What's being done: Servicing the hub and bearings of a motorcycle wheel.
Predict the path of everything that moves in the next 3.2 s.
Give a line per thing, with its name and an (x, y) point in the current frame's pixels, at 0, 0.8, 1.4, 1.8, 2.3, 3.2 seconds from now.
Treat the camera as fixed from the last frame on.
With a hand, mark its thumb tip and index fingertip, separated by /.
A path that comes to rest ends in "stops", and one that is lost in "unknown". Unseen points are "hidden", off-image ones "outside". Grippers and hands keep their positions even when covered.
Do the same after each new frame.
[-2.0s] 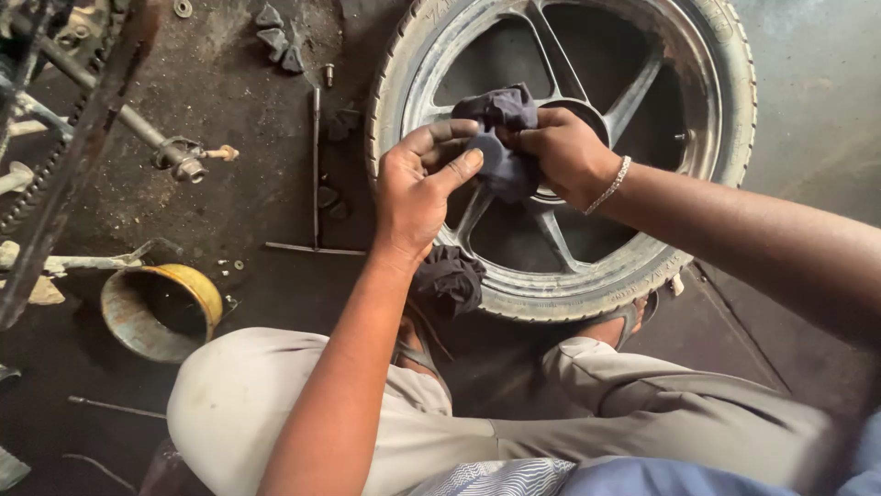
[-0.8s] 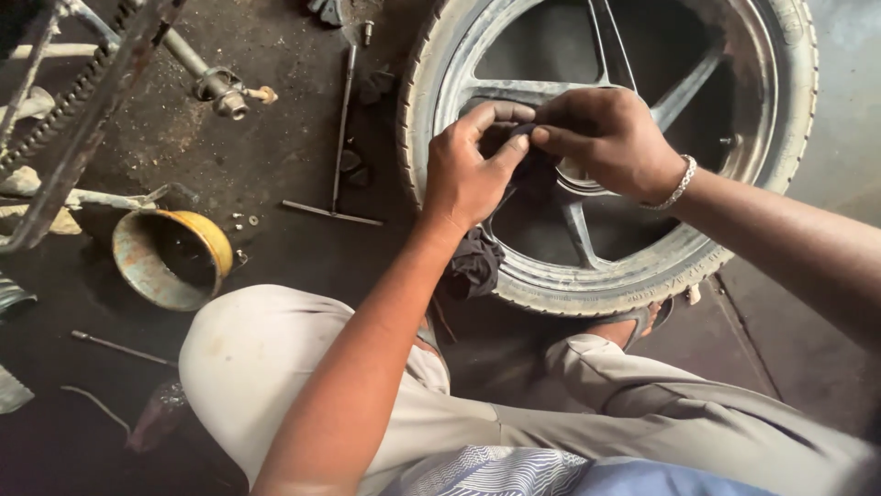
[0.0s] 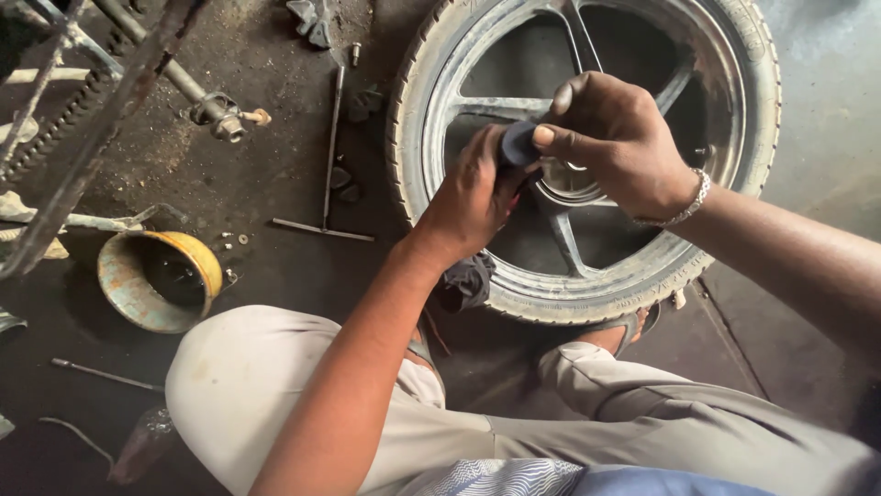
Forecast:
dark blue cloth bundle: (518, 149) (484, 155) (522, 142) (521, 126) (541, 126) (668, 188)
steel T-handle socket wrench: (330, 165) (330, 165) (330, 165) (340, 174) (326, 162) outside
left hand: (523, 166)/(522, 130) (496, 182)/(494, 145) (543, 174)/(517, 134) (540, 144)/(526, 121) (558, 136)/(556, 124) (680, 222)/(671, 164)
right hand: (544, 136)/(556, 118) (504, 105)/(518, 92) (342, 177)/(331, 162) (343, 205)/(330, 191) (320, 206)/(305, 196) outside

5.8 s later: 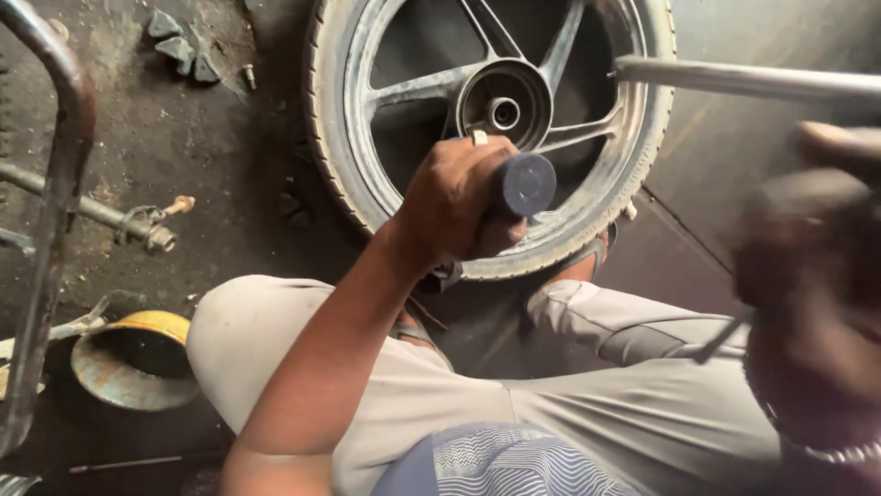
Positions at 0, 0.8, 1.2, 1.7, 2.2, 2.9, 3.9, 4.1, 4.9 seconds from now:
dark blue cloth bundle: (524, 187) (635, 228) (594, 218) (506, 180) (505, 187) (498, 187) (517, 191) (513, 187) (508, 167)
steel T-handle socket wrench: (826, 117) (754, 207) (725, 213) (827, 259) (806, 258) (783, 238) (850, 237) (784, 244) (710, 227)
left hand: (536, 219)/(519, 170) (587, 257)/(615, 230) (549, 201)/(574, 194) (468, 150)/(504, 153) (473, 150)/(504, 166) (466, 145)/(501, 160) (490, 140)/(511, 173) (482, 141)/(506, 166) (472, 123)/(496, 150)
right hand: (732, 206)/(781, 133) (633, 249)/(684, 189) (641, 253)/(689, 186) (778, 272)/(738, 275) (712, 261)/(704, 212) (728, 244)/(714, 228) (738, 265)/(751, 244) (737, 265)/(744, 238) (682, 245)/(695, 223)

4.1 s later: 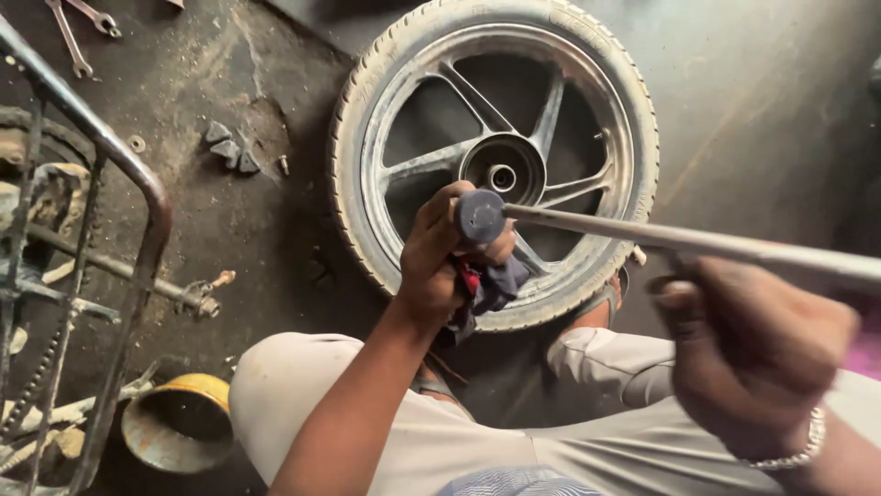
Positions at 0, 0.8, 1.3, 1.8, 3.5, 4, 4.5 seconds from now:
dark blue cloth bundle: (482, 240) (476, 224) (472, 218) (478, 190) (464, 203) (457, 206) (460, 197)
steel T-handle socket wrench: (695, 256) (634, 251) (751, 141) (729, 187) hidden hidden (678, 251)
left hand: (449, 207)/(475, 223) (440, 194)/(465, 211) (437, 189)/(460, 214) (477, 185)/(464, 198) (467, 209)/(455, 204) (461, 212)/(447, 209) (470, 203)/(450, 198)
right hand: (659, 279)/(669, 256) (613, 269)/(625, 249) (726, 199)/(694, 176) (716, 201)/(713, 185) unknown

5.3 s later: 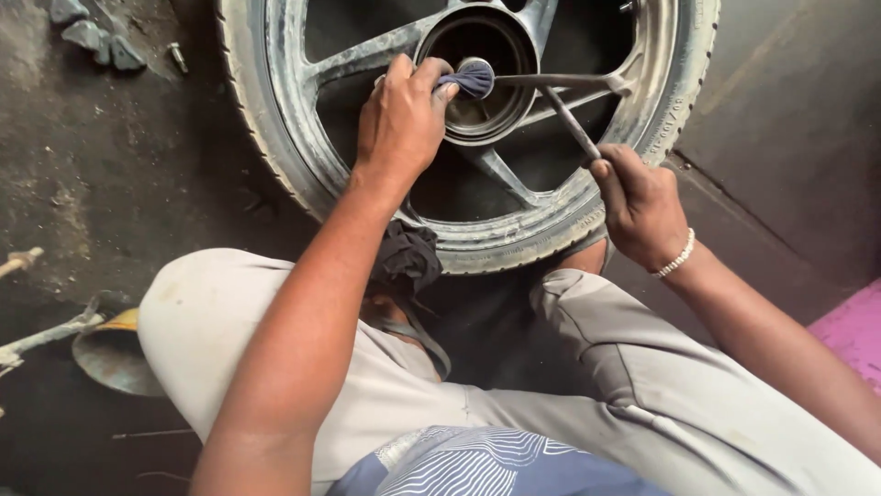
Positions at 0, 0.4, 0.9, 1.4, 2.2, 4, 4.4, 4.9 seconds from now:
dark blue cloth bundle: (467, 81) (471, 79) (473, 83) (475, 101) (474, 101) hidden (469, 79) (473, 87)
steel T-handle socket wrench: (581, 135) (581, 140) (593, 140) (587, 120) (568, 121) (560, 135) (588, 140) (579, 124)
left hand: (456, 89)/(444, 75) (459, 86)/(447, 76) (461, 92)/(445, 79) (490, 151)/(467, 114) (483, 146)/(467, 119) unknown
right hand: (596, 164)/(592, 157) (588, 164)/(588, 154) (589, 157)/(589, 147) (581, 148)/(576, 139) (580, 152)/(580, 138) (580, 158)/(583, 138) (588, 159)/(591, 136) (585, 151)/(584, 128)

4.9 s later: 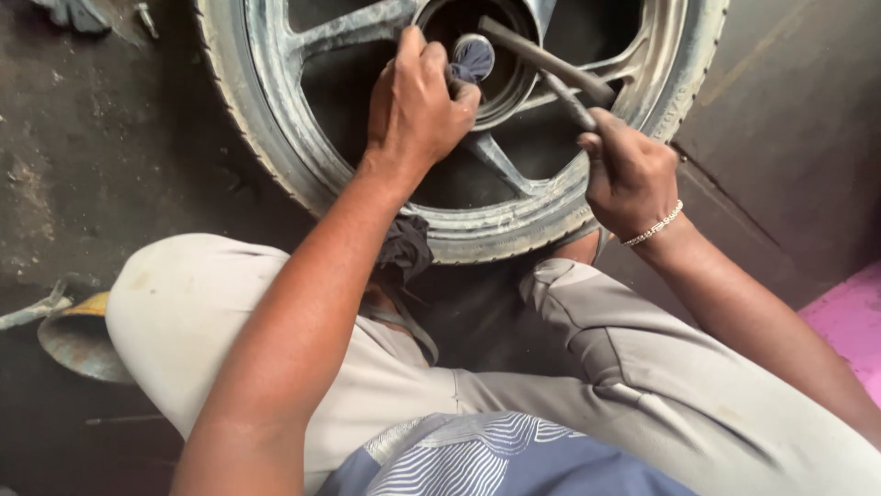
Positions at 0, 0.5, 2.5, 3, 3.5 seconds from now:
steel T-handle socket wrench: (577, 109) (556, 109) (561, 143) (548, 137) (551, 137)
left hand: (462, 83)/(439, 84) (480, 117)/(466, 116) unknown
right hand: (581, 137)/(581, 113) (569, 138)/(570, 117) (576, 164)/(578, 147) (570, 159)/(565, 144) (571, 159)/(568, 139)

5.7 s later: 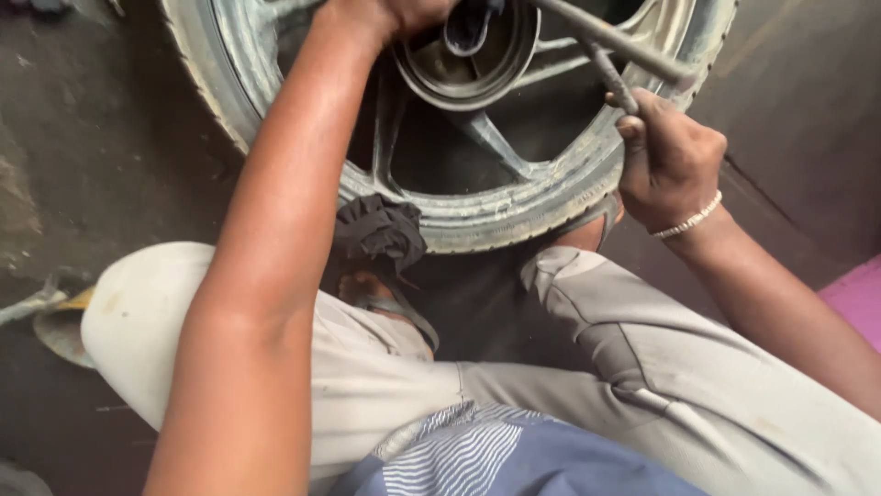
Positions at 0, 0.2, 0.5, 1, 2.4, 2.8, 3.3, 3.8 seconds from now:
dark blue cloth bundle: hidden hidden outside (453, 8) (451, 1) (454, 11) stops
steel T-handle socket wrench: (618, 87) (628, 67) (602, 85) (565, 113) (580, 117) (566, 105) stops
right hand: (617, 118)/(616, 99) (634, 107)/(627, 97) (615, 118)/(614, 104) (580, 136)/(579, 113) (588, 130)/(584, 103) (589, 129)/(587, 102) (586, 125)/(588, 97) (586, 129)/(588, 105)

